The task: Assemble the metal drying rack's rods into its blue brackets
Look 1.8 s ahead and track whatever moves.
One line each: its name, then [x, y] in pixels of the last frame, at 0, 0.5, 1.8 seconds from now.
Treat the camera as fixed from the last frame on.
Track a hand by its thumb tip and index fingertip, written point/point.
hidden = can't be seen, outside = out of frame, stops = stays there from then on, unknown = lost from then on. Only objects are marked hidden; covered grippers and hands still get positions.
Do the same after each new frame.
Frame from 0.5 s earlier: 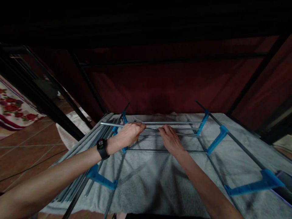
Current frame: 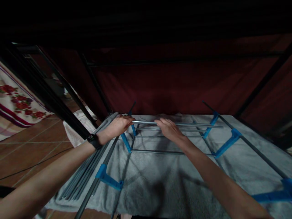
thin metal rod: [171, 124] [177, 123] [176, 123]
left hand: [135, 124]/[137, 124] [124, 108]/[124, 111] [132, 113]/[131, 113]
right hand: [158, 126]/[153, 123] [152, 119]/[147, 117] [148, 121]/[142, 118]

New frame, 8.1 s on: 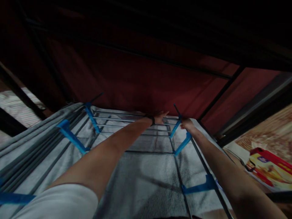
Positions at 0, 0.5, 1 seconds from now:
thin metal rod: [135, 115] [142, 116] [143, 118]

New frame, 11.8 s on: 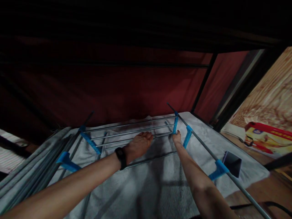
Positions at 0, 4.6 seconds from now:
metal drying rack frame with blue brackets: [141, 161] [137, 165]
left hand: [149, 144]/[154, 141] [153, 134]/[156, 132]
right hand: [174, 135]/[176, 130] [168, 133]/[167, 133]

